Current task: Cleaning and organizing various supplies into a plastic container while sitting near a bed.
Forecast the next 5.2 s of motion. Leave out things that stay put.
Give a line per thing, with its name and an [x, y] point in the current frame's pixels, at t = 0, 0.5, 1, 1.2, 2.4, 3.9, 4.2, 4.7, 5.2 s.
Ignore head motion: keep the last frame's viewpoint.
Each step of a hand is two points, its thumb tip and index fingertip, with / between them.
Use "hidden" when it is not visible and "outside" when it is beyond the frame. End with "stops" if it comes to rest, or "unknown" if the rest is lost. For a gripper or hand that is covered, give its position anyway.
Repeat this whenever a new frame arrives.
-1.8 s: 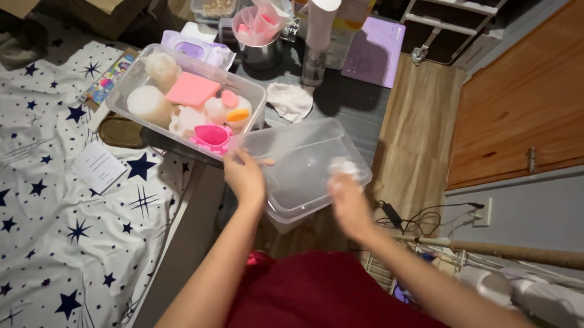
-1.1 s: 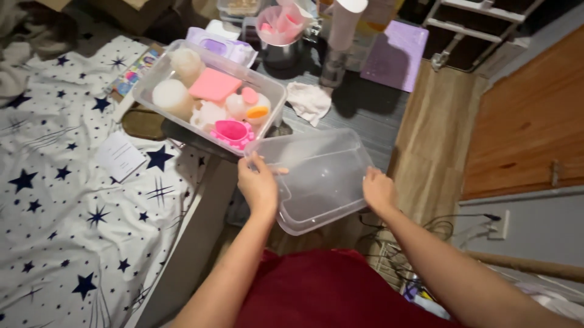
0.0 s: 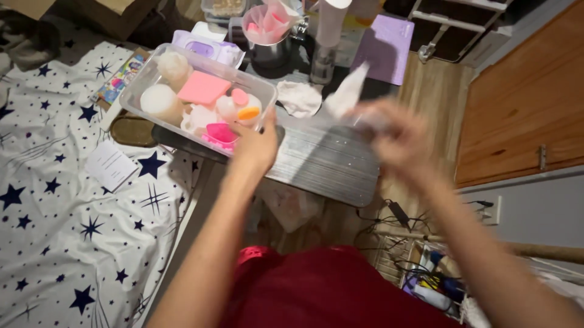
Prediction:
clear plastic lid: [321, 138] [338, 170] [343, 182] [348, 178] [312, 160] [307, 174] [305, 172] [307, 170] [312, 168]
white cleaning wipe: [349, 93] [410, 62] [332, 83] [312, 97] [322, 95] [325, 153] [317, 155] [319, 162] [293, 175]
left hand: [265, 112]/[242, 122] [292, 87]/[313, 83] [291, 88]/[314, 99] [290, 90]/[311, 116] [259, 136]/[272, 126] [262, 143]/[271, 136] [261, 141]/[270, 135] [264, 138]/[273, 131] [266, 138]/[276, 131]
right hand: [372, 130]/[352, 120] [397, 77]/[400, 73] [331, 118]/[326, 91] [309, 132]/[300, 107] [312, 124]/[311, 101] [329, 172]/[328, 162] [316, 177]/[319, 162] [318, 182]/[321, 165] [299, 214]/[295, 182]

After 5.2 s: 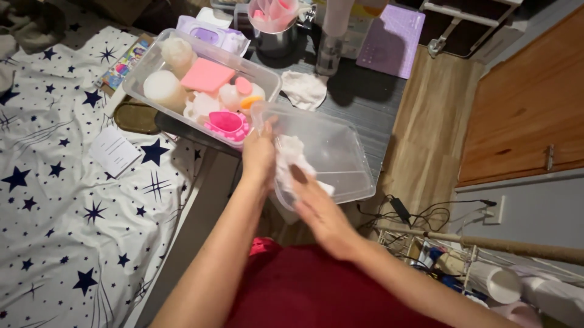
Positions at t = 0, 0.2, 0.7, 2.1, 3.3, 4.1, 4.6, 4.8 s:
clear plastic lid: [313, 155] [309, 155] [314, 153] [314, 156] [308, 163] [332, 116] [358, 140] [317, 109]
white cleaning wipe: [294, 162] [352, 155] [294, 167] [325, 184] [367, 140] [424, 176] [408, 169] [424, 147]
left hand: [266, 124]/[277, 117] [264, 123]/[275, 118] [267, 121]/[276, 117] [267, 131]/[277, 127] [287, 149]/[274, 152] [307, 126]/[295, 118] [317, 164]/[322, 156] [291, 116]/[281, 119]
right hand: [299, 201]/[295, 169] [354, 178]/[345, 173] [304, 210]/[297, 182] [324, 212]/[321, 191] [356, 142]/[364, 145] [421, 165]/[424, 178] [416, 163]/[411, 165] [426, 148]/[431, 143]

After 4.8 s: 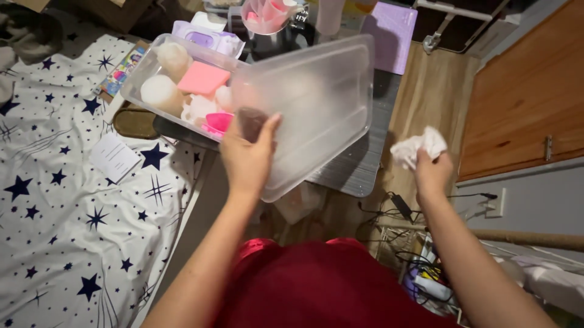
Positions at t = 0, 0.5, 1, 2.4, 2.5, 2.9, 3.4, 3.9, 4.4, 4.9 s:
clear plastic lid: [306, 113] [306, 123] [306, 151] [325, 116] [324, 105] [302, 99] [308, 97] [298, 90] [321, 129] [329, 107]
white cleaning wipe: [419, 148] [307, 122] [369, 110] [281, 119] [273, 123] [341, 127] [408, 108] [403, 84] [396, 55] [261, 108]
left hand: [280, 120]/[270, 123] [248, 122]/[263, 127] [259, 128]/[275, 137] [242, 73]/[277, 97] [238, 65]/[279, 92] [211, 62]/[261, 86] [208, 73]/[261, 90] [194, 77]/[250, 93] [235, 92]/[282, 116] [224, 85]/[257, 106]
right hand: [420, 149]/[426, 144] [316, 152]/[316, 145] [354, 127]/[347, 135] [270, 169]/[264, 152] [273, 184]/[265, 169] [345, 160]/[335, 147] [381, 128]/[379, 120] [397, 95]/[401, 84] [387, 60]/[388, 58] [276, 142]/[260, 129]

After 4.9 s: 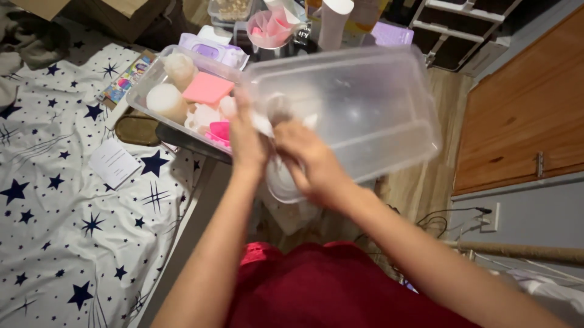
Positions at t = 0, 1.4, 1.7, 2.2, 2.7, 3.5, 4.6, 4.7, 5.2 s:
clear plastic lid: [339, 118] [341, 173] [337, 161] [339, 142] [313, 139] [342, 150] [350, 160] [345, 149] [310, 139]
white cleaning wipe: [278, 118] [336, 124] [288, 133] [300, 115] [353, 159] [332, 77] [312, 36] [282, 35] outside
left hand: [240, 96]/[269, 116] [291, 116]/[320, 115] [262, 106]/[302, 110] [280, 96]/[308, 103] [279, 100]/[299, 102] [308, 112]/[323, 106] [334, 139]/[352, 108] [330, 114]/[340, 89] [285, 87]/[289, 67]
right hand: [291, 151]/[277, 138] [321, 154]/[318, 134] [289, 171]/[286, 152] [307, 163]/[294, 149] [360, 163]/[356, 150] [321, 104]/[315, 72] outside/[344, 24] outside/[318, 13] [306, 55]/[325, 6]

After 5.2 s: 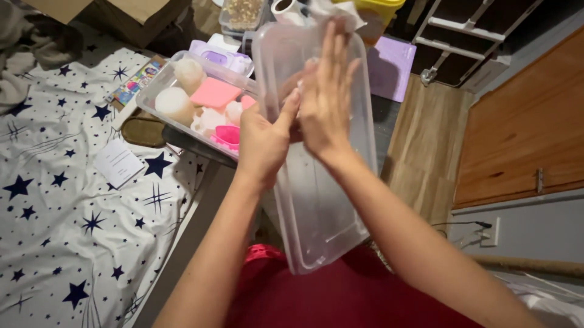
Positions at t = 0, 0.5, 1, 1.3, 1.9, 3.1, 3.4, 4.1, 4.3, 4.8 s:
clear plastic lid: [315, 146] [285, 127] [247, 98] [256, 90] [259, 101] [297, 140] [319, 154] [285, 139] [281, 142] [241, 119]
white cleaning wipe: [334, 16] [316, 31] [326, 82] [349, 96] [344, 144] [356, 78] [285, 100] [364, 93] [338, 142] [345, 148]
left hand: [295, 96]/[299, 78] [247, 81]/[258, 64] [203, 68]/[209, 46] [194, 62]/[200, 39] [173, 124]/[173, 137] [249, 134]/[263, 126] [259, 147]/[274, 141] [234, 130]/[249, 124] [234, 135]/[248, 128] [162, 96]/[179, 101]
right hand: [315, 68]/[335, 26] [295, 79]/[306, 42] [310, 125]/[315, 94] [338, 136]/[344, 103] [374, 106]/[352, 129] [342, 109]/[347, 93] [295, 140]/[291, 125] [337, 130]/[341, 104] [320, 166]/[322, 147] [347, 122]/[344, 139]

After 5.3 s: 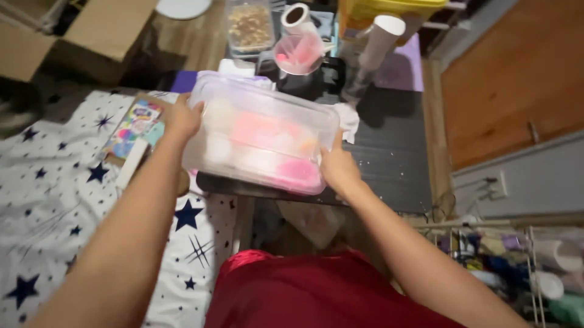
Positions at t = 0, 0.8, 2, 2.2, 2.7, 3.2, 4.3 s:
white cleaning wipe: [387, 176] [340, 182] [192, 99] [227, 104] [217, 146] [239, 151] [369, 149]
left hand: [201, 104]/[185, 94] [197, 116]/[186, 120] [196, 118]/[188, 133] [191, 115]/[186, 129] [202, 117]/[192, 134] [203, 115]/[192, 133] [208, 116]/[202, 136]
right hand: [321, 146]/[343, 123] [312, 152]/[319, 156] [195, 137]/[203, 109] [232, 132]/[235, 108] [228, 183]/[235, 175] [225, 174]/[237, 169] [345, 125]/[351, 131]

